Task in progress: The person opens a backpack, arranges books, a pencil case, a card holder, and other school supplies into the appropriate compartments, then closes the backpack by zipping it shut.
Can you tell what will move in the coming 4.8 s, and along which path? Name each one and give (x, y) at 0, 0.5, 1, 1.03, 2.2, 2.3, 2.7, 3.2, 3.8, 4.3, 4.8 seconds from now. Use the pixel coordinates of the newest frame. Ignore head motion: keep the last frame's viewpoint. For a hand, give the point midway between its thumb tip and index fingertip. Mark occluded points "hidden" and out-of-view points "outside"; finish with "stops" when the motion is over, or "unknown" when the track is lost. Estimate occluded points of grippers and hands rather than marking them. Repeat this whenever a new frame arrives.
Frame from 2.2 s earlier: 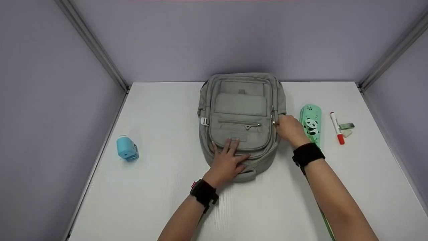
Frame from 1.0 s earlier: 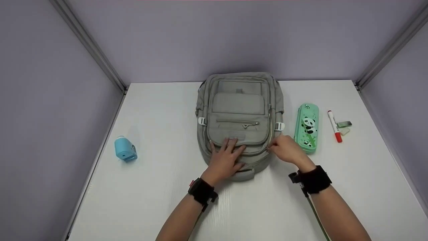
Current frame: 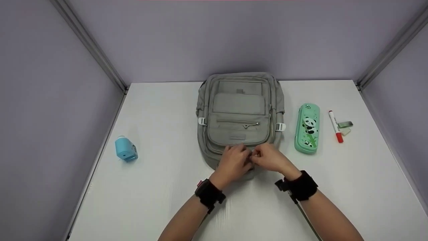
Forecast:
left hand: (249, 158) (248, 155) (246, 159) (246, 159) (217, 152) (216, 152) (219, 151) (220, 152) (208, 147) (204, 140) (199, 126)
right hand: (253, 160) (250, 150) (248, 145) (248, 145) (251, 142) (249, 143) (238, 152) (241, 148) (244, 150) (247, 148) (250, 144)

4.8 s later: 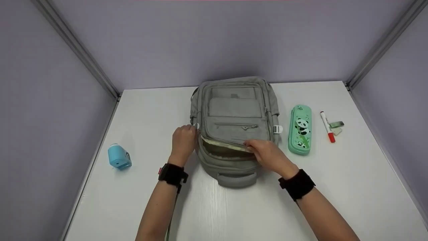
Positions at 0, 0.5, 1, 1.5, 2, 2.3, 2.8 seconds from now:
left hand: (193, 131) (192, 122) (193, 118) (224, 119) (229, 139) (226, 137) (217, 123)
right hand: (244, 148) (247, 149) (248, 152) (250, 145) (252, 136) (254, 134) (285, 123)

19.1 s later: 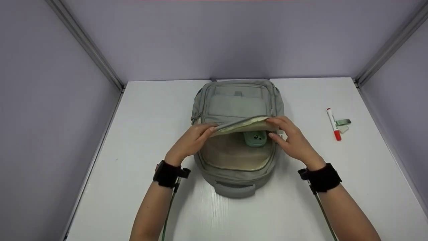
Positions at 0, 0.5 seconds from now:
left hand: (215, 127) (225, 145)
right hand: (267, 128) (271, 152)

